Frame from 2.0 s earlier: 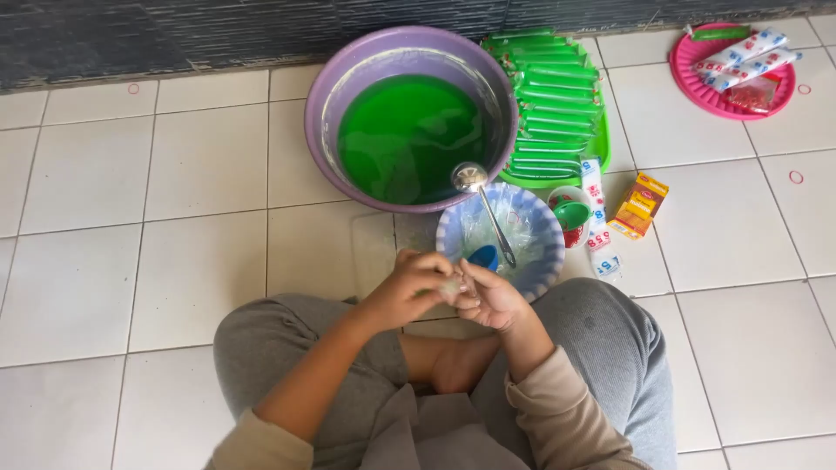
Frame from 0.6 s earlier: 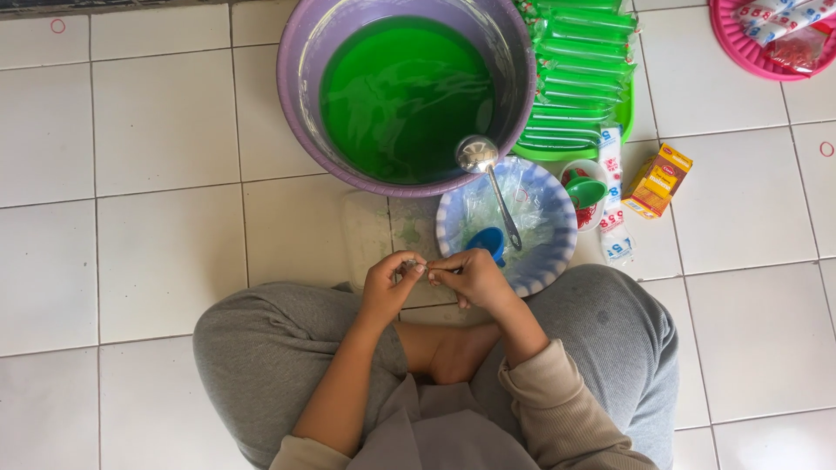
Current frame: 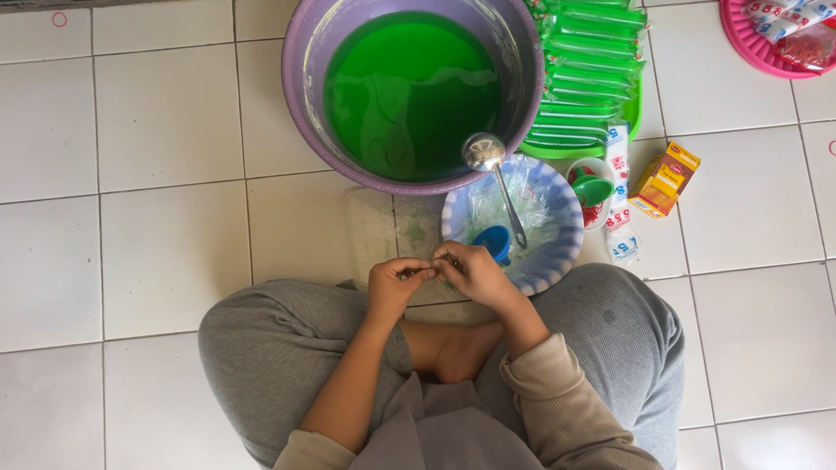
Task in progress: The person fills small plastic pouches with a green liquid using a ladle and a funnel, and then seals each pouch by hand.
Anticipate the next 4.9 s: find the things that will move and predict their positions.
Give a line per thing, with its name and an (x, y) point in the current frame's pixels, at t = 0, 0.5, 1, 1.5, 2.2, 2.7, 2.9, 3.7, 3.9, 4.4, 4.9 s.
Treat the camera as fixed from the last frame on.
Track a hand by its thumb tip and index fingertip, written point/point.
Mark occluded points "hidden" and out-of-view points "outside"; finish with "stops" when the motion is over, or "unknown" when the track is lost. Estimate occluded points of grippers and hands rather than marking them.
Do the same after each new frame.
blue plastic funnel: (492, 243) (492, 243) (492, 243) (492, 243) (492, 243) (492, 243) (492, 243) (483, 236) (493, 241) (491, 220) (460, 231)
small clear plastic pouch: (425, 272) (432, 262) (544, 109) outside outside outside outside outside outside hidden hidden
small clear plastic pouch: hidden hidden hidden hidden hidden (540, 177) (559, 198) (394, 205) (403, 205) (426, 231) (421, 231)
left hand: (437, 270)/(431, 264) (445, 279)/(436, 251) (502, 135)/(523, 97) outside (545, 79)/(570, 35) (459, 400)/(465, 401) (443, 318)/(447, 310) (396, 197)/(402, 191) (411, 205)/(406, 199) (440, 236)/(436, 224) (442, 237)/(438, 222)
right hand: (436, 262)/(431, 261) (440, 249)/(434, 250) (609, 86)/(596, 100) outside (564, 151)/(561, 148) (533, 173)/(535, 171) (589, 172)/(585, 171) (480, 242)/(484, 215) (501, 236)/(510, 231) (508, 224)/(511, 232) (469, 239)/(476, 241)

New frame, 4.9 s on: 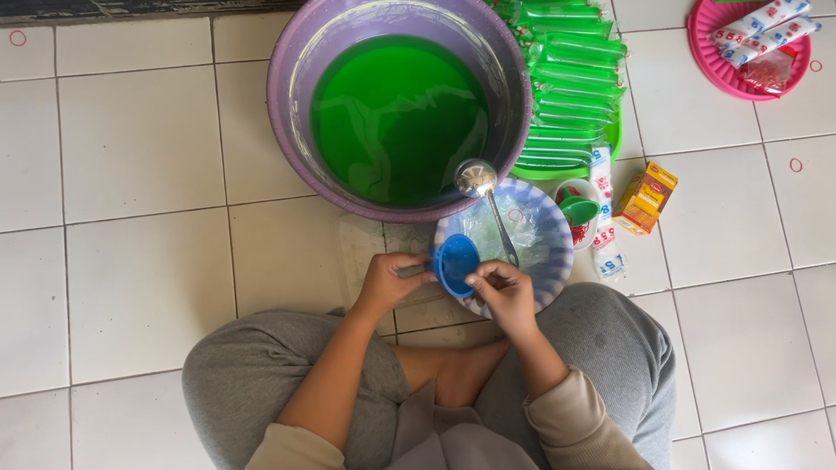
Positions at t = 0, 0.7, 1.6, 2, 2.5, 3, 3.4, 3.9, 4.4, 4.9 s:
blue plastic funnel: (456, 265) (396, 236) (394, 215) (396, 215) (402, 216) (402, 209) stops
metal ladle: (489, 197) (494, 192) (472, 156) (439, 206) (477, 164) (479, 156) (432, 214) (467, 169) (475, 147) (441, 213)
small clear plastic pouch: (418, 270) hidden hidden hidden hidden (390, 258) stops
left hand: (440, 276)/(436, 260) (393, 240)/(390, 248) (396, 234)/(395, 237) (393, 231)/(394, 229) (394, 233)/(395, 228) (398, 232)/(396, 223) (394, 231)/(393, 219) (394, 231)/(394, 225) (396, 231)/(395, 222) (395, 232)/(390, 216)
right hand: (468, 277)/(475, 279) (562, 210)/(542, 213) (537, 157)/(519, 155) (493, 272)/(471, 265) (486, 173)/(482, 170) (556, 158)/(537, 157) (487, 301)/(467, 284) (478, 174)/(473, 171) (542, 155)/(526, 155) (494, 302)/(478, 293)

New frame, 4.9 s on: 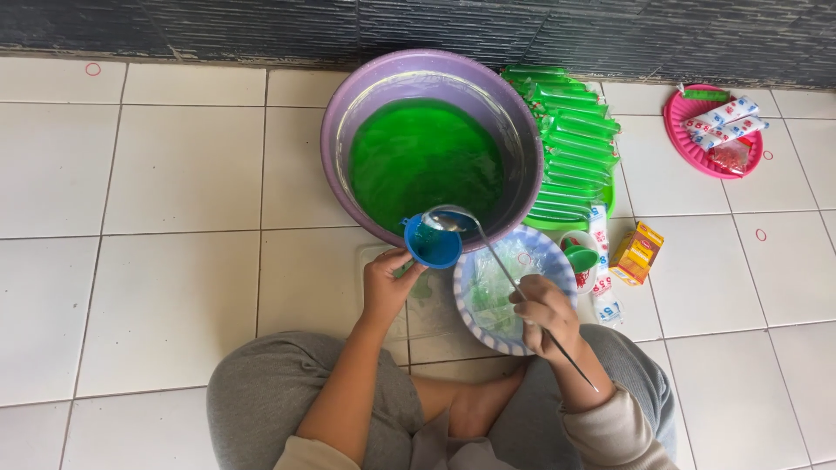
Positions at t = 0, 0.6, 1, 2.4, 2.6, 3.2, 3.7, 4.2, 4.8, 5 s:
blue plastic funnel: (432, 242) (424, 234) (424, 236) (414, 238) (421, 234) (430, 239) (494, 275) (512, 314) stops
metal ladle: (483, 240) (490, 214) (506, 203) (488, 233) (496, 227) (499, 242) stops
small clear plastic pouch: (422, 285) (419, 280) (420, 280) (418, 280) (420, 281) (422, 283) (427, 280) (429, 279) (436, 286) (454, 295)
left hand: (428, 261)/(424, 246) (424, 263)/(419, 248) (424, 262)/(419, 248) (420, 261)/(415, 250) (421, 258)/(415, 246) (429, 265)/(425, 251) (434, 269)/(435, 260) (434, 275)/(431, 255) (445, 287)/(448, 290) (460, 298)/(460, 300)
right hand: (529, 320)/(512, 312) (509, 220)/(505, 216) (560, 224)/(544, 227) (560, 249)/(544, 248) (568, 243)/(553, 240) (514, 278)/(497, 277) (502, 299)/(501, 291) (426, 273)/(425, 256) (436, 281)/(432, 278) (452, 308)/(451, 268)

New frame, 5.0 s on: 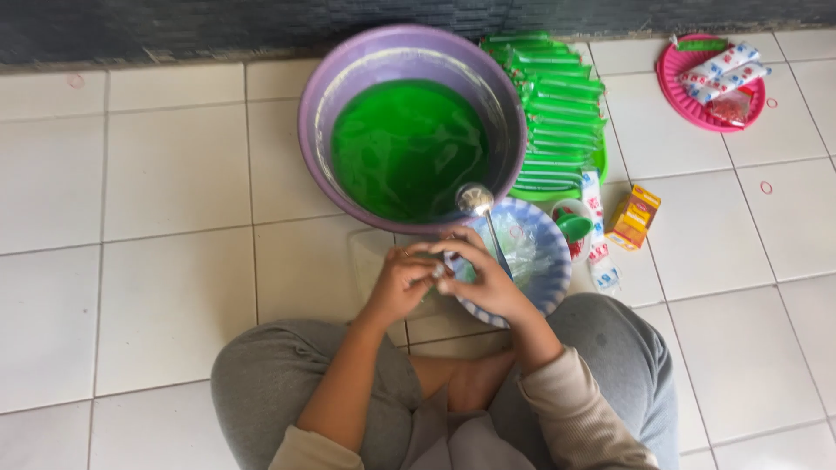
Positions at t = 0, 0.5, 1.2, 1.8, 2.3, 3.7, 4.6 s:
small clear plastic pouch: (438, 273) (462, 268) (481, 255) (518, 254) (524, 268) (473, 207) (488, 318)
left hand: (444, 276)/(445, 277) (460, 254)/(470, 250) (472, 246)/(476, 248) (535, 270)/(542, 268) (528, 273)/(534, 273) (463, 212)/(454, 231) (463, 271)/(459, 286)
right hand: (437, 286)/(432, 246) (450, 283)/(453, 266) (501, 264)/(489, 247) (584, 248)/(583, 245) (581, 235)/(576, 231) (434, 288)/(448, 273) (433, 279)/(425, 283)

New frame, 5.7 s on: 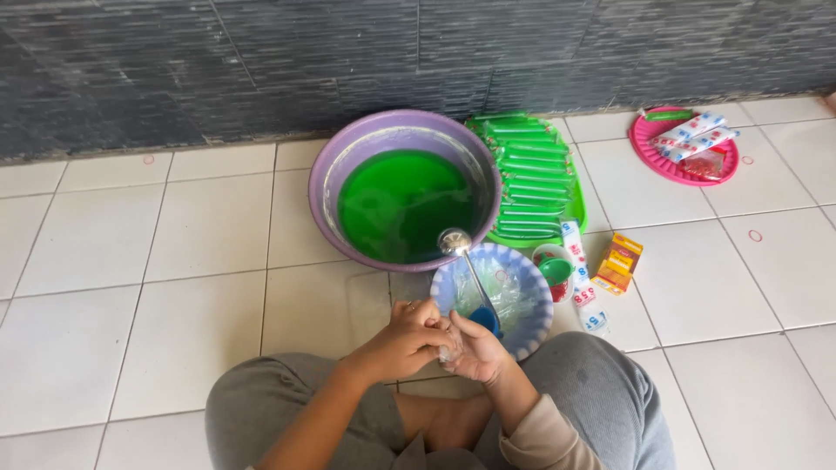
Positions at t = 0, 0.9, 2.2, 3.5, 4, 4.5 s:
small clear plastic pouch: (447, 345) (407, 339) (413, 339) (484, 257) (531, 129) (530, 131)
left hand: (443, 351)/(451, 352) (403, 328)/(414, 332) (418, 338)/(417, 334) (460, 279)/(462, 258) (508, 131)/(521, 120) (491, 138)/(518, 123)
right hand: (451, 310)/(435, 328) (421, 338)/(411, 329) (417, 329)/(414, 327) (526, 238)/(520, 238) (569, 226)/(559, 228) (583, 240)/(579, 240)

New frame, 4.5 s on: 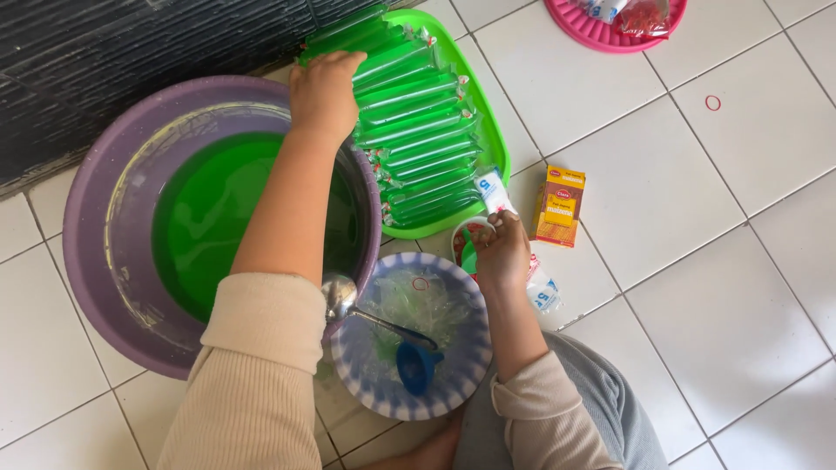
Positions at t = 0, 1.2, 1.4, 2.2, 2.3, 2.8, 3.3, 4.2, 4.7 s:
blue plastic funnel: (417, 367) (417, 367) (417, 367) (417, 367) (417, 367) (415, 359) (374, 398) (382, 406) (382, 408)
small clear plastic pouch: (385, 63) (379, 87) stops
small clear plastic pouch: hidden hidden (443, 353) (306, 406) (302, 404) (312, 415) (324, 418) (320, 428) (317, 435)
left hand: (329, 94)/(361, 53) (317, 446)/(330, 437) (339, 439)/(351, 425) (292, 393)/(306, 372) (294, 400)/(308, 383) (329, 417)/(315, 405) (338, 416)/(328, 404) (329, 423)/(323, 416) (320, 431)/(323, 423)
right hand: (505, 215)/(500, 217) (445, 301)/(448, 295) (441, 348)/(446, 347) outside outside/(358, 429) (440, 358)/(441, 341) (394, 401)/(382, 383) (401, 394)/(392, 371) (400, 394)/(390, 372)

